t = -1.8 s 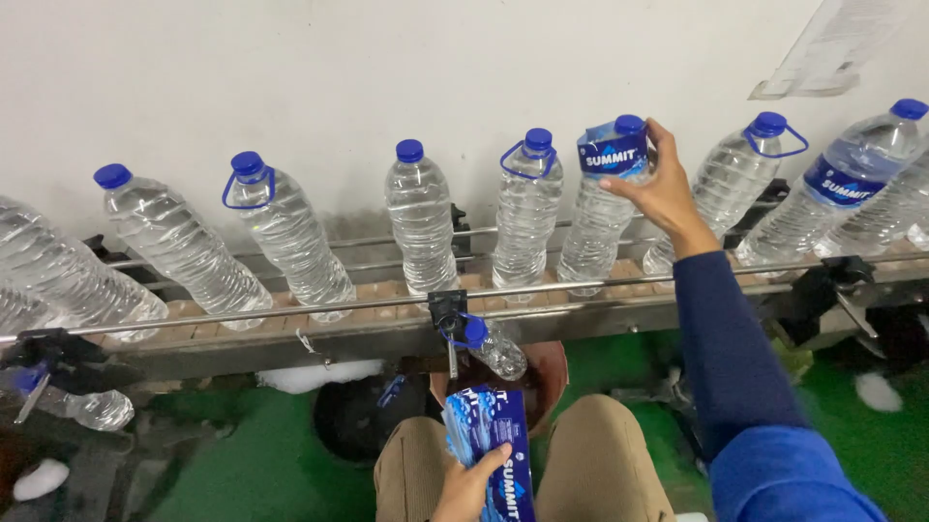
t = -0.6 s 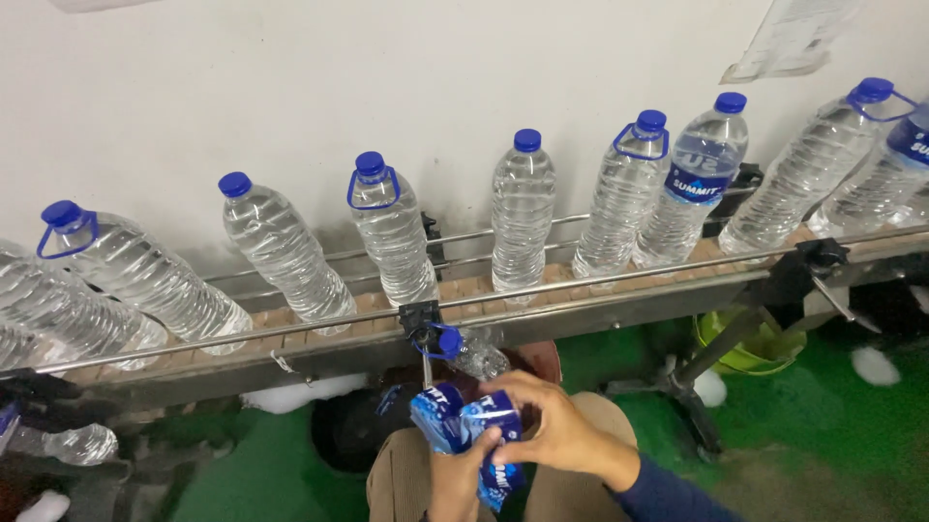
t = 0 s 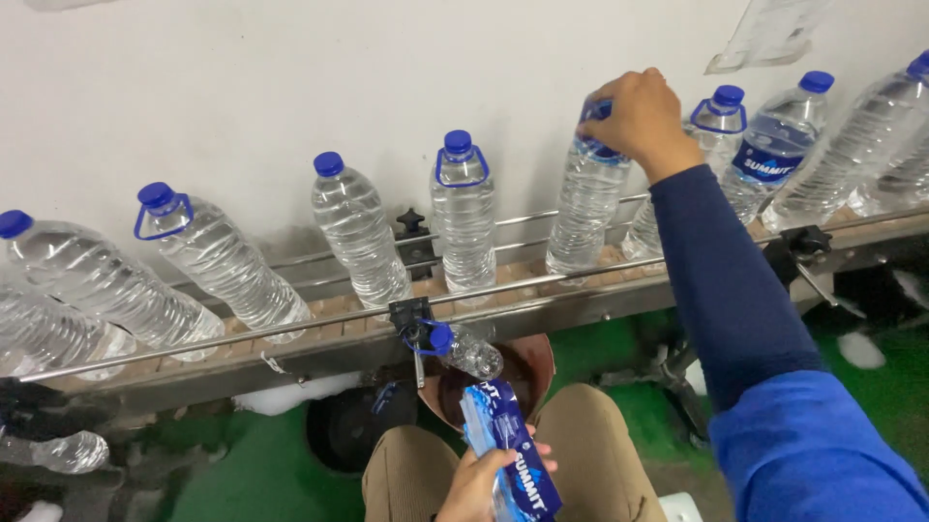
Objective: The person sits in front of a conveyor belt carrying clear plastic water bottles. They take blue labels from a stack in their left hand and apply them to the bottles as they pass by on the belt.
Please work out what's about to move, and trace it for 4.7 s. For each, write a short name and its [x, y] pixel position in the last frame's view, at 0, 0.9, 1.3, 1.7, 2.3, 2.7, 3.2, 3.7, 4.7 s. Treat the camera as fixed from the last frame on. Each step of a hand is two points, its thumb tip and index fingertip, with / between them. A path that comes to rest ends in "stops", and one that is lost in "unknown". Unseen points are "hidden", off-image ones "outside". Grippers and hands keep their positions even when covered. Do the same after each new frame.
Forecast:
stack of blue Summit labels: [508, 449] [438, 436] [474, 446] [488, 450] [459, 443] [451, 439] [482, 451] [474, 444] [475, 460]
blue Summit sleeve label: [598, 128] [694, 168] [694, 168] [694, 168] [694, 168] [694, 168] hidden hidden hidden
blue Summit sleeve label: hidden [472, 407] [494, 207] [531, 148] [655, 169] [655, 169] [655, 169] [655, 169] hidden
blue Summit sleeve label: hidden hidden hidden hidden hidden [448, 382] [479, 159] [567, 195] [699, 172]
left hand: [516, 452]/[533, 433] [477, 421]/[463, 414] [461, 420]/[488, 407] [503, 444]/[504, 429] [484, 427]/[449, 414] [457, 414]/[461, 411] [496, 443]/[502, 429] [492, 434]/[474, 426] [478, 448]/[472, 442]
right hand: [580, 129]/[589, 105] [478, 432]/[472, 399] [514, 209]/[516, 202] [532, 141]/[567, 87] [557, 236]/[658, 185] [483, 360]/[484, 366] [470, 159]/[493, 94] [543, 214]/[637, 156] [449, 176]/[462, 106]

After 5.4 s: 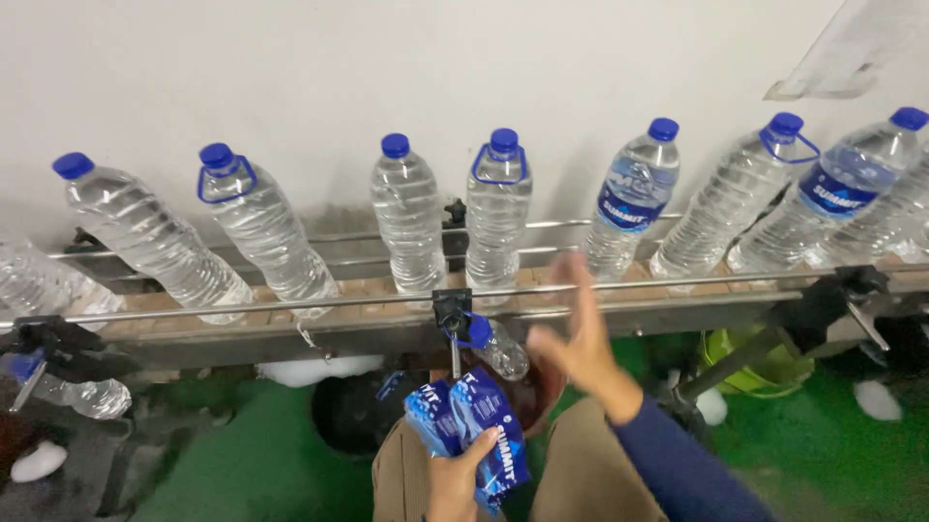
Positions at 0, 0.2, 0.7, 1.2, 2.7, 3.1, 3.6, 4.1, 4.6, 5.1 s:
stack of blue Summit labels: [472, 435] [424, 432] [495, 461] [479, 448] [497, 441] [458, 427] [520, 452] [508, 443] [511, 444] [489, 428]
blue Summit sleeve label: hidden [475, 415] [488, 151] [549, 202] [824, 187] stops
blue Summit sleeve label: hidden hidden hidden hidden [619, 204] [785, 188] stops
blue Summit sleeve label: hidden hidden hidden hidden hidden [529, 409] [639, 135] [680, 180] [733, 192] outside
left hand: [495, 424]/[462, 408] [453, 414]/[435, 409] [506, 451]/[522, 437] [498, 435]/[477, 424] [520, 438]/[488, 418] [492, 408]/[469, 405] [526, 442]/[544, 428] [526, 434]/[498, 413] [532, 437]/[499, 414] [515, 416]/[497, 401]
right hand: [531, 334]/[577, 254] [491, 432]/[504, 426] [473, 150]/[482, 113] [523, 216]/[618, 157] [588, 225]/[677, 158] [515, 424]/[522, 419] [619, 132]/[633, 113] [646, 182]/[759, 151] [694, 198]/[826, 171] [586, 395]/[572, 394]

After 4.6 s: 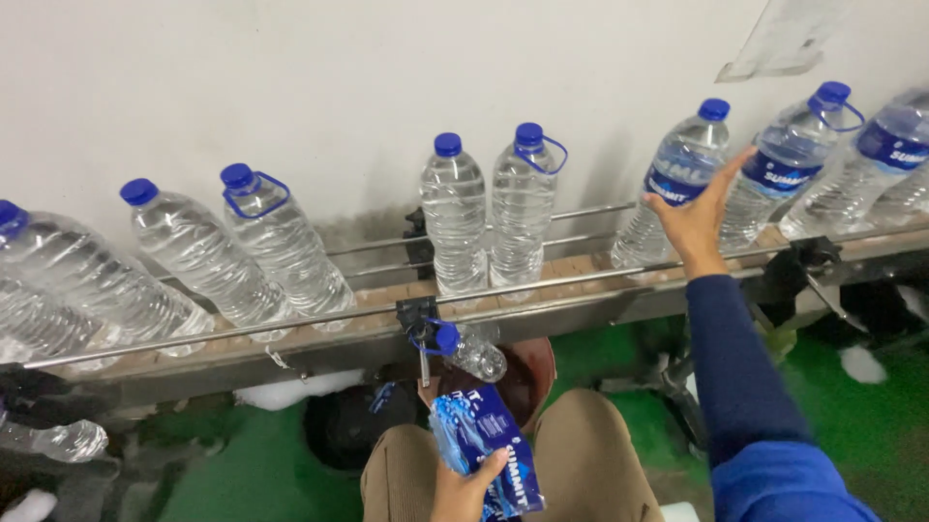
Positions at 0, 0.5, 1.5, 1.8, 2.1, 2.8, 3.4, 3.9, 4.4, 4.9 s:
stack of blue Summit labels: [486, 448] [463, 434] [487, 445] [485, 453] [475, 447] [488, 438] [485, 442] [461, 430] [493, 448] [490, 440]
blue Summit sleeve label: [679, 175] [877, 156] [877, 156] [877, 156] [877, 156] hidden hidden hidden hidden hidden
blue Summit sleeve label: hidden [523, 382] [631, 172] [684, 173] [830, 149] [830, 149] [830, 149] [830, 149] [830, 149] hidden
blue Summit sleeve label: hidden hidden hidden hidden hidden [580, 226] [645, 140] [843, 150] stops
left hand: [504, 440]/[474, 419] [487, 420]/[471, 406] [502, 440]/[493, 434] [498, 443]/[486, 434] [500, 435]/[471, 411] [483, 413]/[509, 410] [505, 438]/[486, 419] [499, 425]/[471, 401] [494, 438]/[517, 429] [509, 436]/[490, 428]
right hand: [644, 185]/[762, 147] [539, 395]/[526, 396] [603, 189]/[717, 135] [651, 179]/[781, 122] [620, 219]/[726, 161] [576, 215]/[581, 228] [620, 150]/[727, 84] [521, 406]/[513, 327] [606, 149]/[612, 139] [610, 155]/[713, 86]

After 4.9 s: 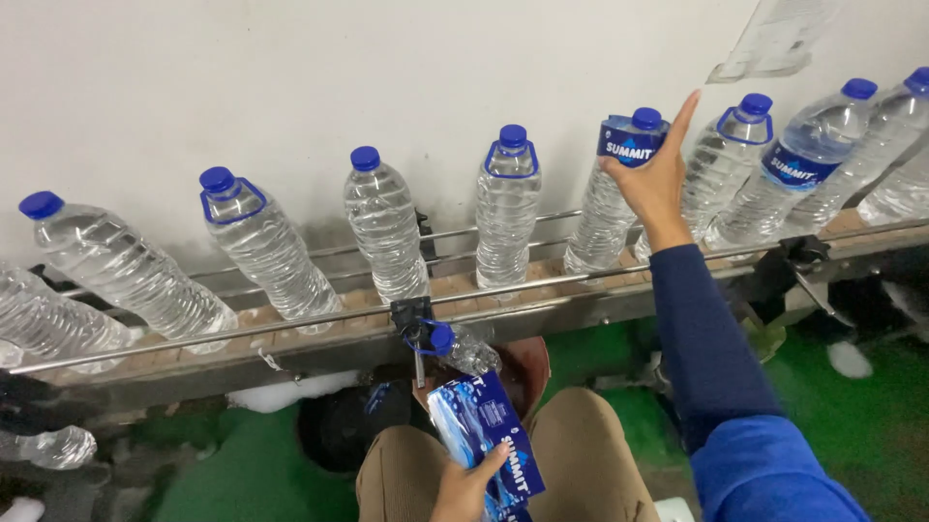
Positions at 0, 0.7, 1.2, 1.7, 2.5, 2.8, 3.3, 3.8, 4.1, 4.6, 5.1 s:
stack of blue Summit labels: [485, 442] [423, 441] [474, 454] [456, 449] [415, 445] [450, 446] [472, 458] [478, 447] [486, 444] [484, 445] [481, 432]
blue Summit sleeve label: [630, 145] [704, 174] [704, 174] [704, 174] [704, 174] hidden hidden hidden hidden hidden hidden
blue Summit sleeve label: hidden [468, 414] [516, 161] [600, 161] [676, 182] [676, 182] [676, 182] [676, 182] [676, 182] [676, 182] hidden
blue Summit sleeve label: hidden hidden hidden hidden [446, 430] [414, 322] [589, 130] [666, 118] [652, 142] [719, 136] [856, 145]
left hand: [504, 438]/[485, 430] [445, 423]/[426, 419] [490, 452]/[507, 439] [480, 441]/[463, 429] [439, 434]/[425, 430] [438, 417]/[469, 403] [478, 460]/[501, 442] [493, 448]/[479, 438] [501, 444]/[479, 442] [505, 443]/[477, 440] [510, 426]/[477, 398]
right hand: [603, 159]/[704, 92] [497, 442]/[490, 435] [498, 166]/[519, 104] [575, 156]/[685, 117] [479, 451]/[486, 445] [456, 287]/[455, 287] [573, 106]/[577, 108] [648, 78]/[650, 80] [626, 128]/[642, 99] [687, 145]/[811, 88] [538, 412]/[528, 331]

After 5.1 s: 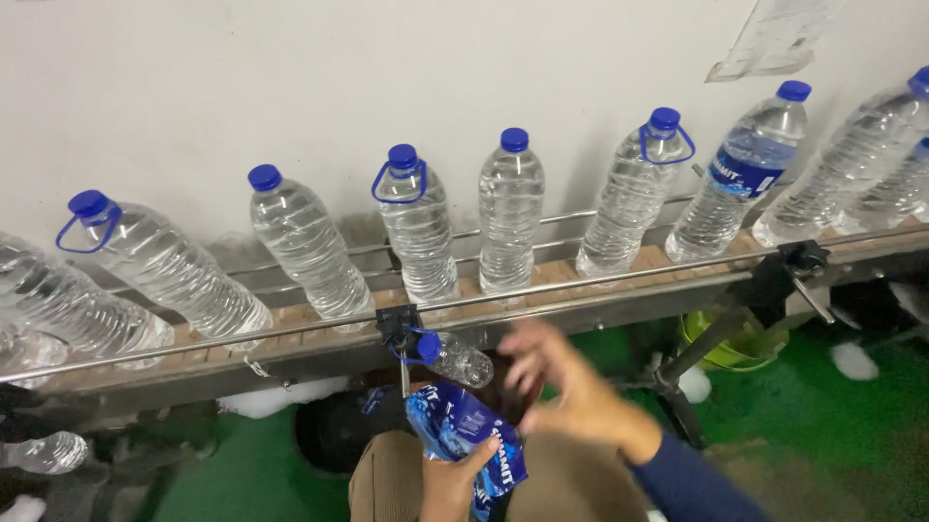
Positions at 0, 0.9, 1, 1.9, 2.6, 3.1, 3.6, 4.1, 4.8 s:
stack of blue Summit labels: [467, 442] [491, 439] [484, 444] [476, 447] [497, 454] [483, 447] [480, 448] [472, 441] [498, 448]
blue Summit sleeve label: hidden [635, 140] [650, 139] [853, 157] [853, 157] [853, 157] [853, 157] hidden hidden
blue Summit sleeve label: hidden hidden hidden [489, 397] [643, 126] [715, 162] [763, 171] [925, 139] [925, 139]
blue Summit sleeve label: hidden hidden hidden hidden hidden hidden hidden [517, 402] [695, 135]
left hand: [496, 437]/[465, 406] [506, 441]/[486, 426] [505, 442]/[483, 424] [490, 427]/[497, 430] [511, 455]/[515, 445] [503, 447]/[475, 437] [501, 445]/[463, 429] [494, 428]/[491, 421] [511, 447]/[492, 437]
right hand: [519, 427]/[511, 342] [624, 132]/[682, 79] [623, 149]/[722, 86] [525, 354]/[521, 344] [618, 141]/[655, 73] [678, 176]/[793, 147] [711, 196]/[846, 165] [553, 383]/[547, 386] [662, 151]/[768, 72]

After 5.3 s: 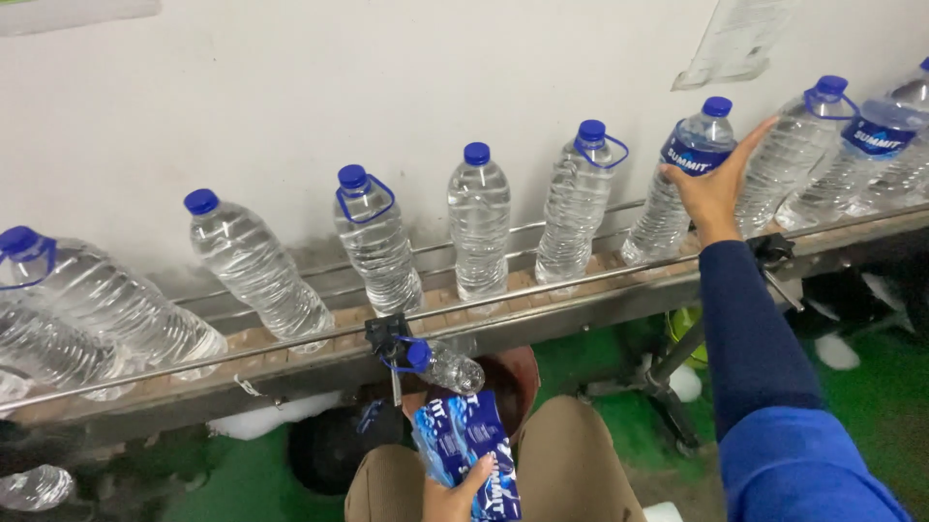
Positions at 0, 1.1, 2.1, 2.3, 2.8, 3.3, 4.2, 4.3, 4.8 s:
stack of blue Summit labels: [467, 454] [491, 460] [472, 454] [466, 447] [485, 451] [475, 445] [464, 435] [455, 444] [490, 447]
blue Summit sleeve label: [694, 155] [829, 142] [829, 142] [829, 142] hidden hidden hidden hidden hidden
blue Summit sleeve label: hidden [637, 137] [711, 162] [772, 159] [772, 159] [772, 159] [772, 159] [772, 159] hidden
blue Summit sleeve label: hidden hidden hidden hidden [616, 196] [678, 133] [762, 147] stops
blue Summit sleeve label: hidden hidden hidden hidden hidden hidden hidden [484, 418] [685, 117]
left hand: [490, 451]/[463, 443] [499, 460]/[516, 440] [494, 442]/[463, 428] [493, 439]/[458, 425] [485, 440]/[507, 424] [491, 441]/[467, 446] [496, 440]/[457, 417] [492, 436]/[457, 413] [493, 449]/[512, 435]
right hand: [661, 169]/[778, 119] [622, 123]/[639, 110] [681, 181]/[789, 131] [602, 258]/[648, 205] [618, 183]/[620, 195] [650, 138]/[751, 76] [579, 302]/[605, 242] [512, 441]/[504, 362] [676, 115]/[691, 105]

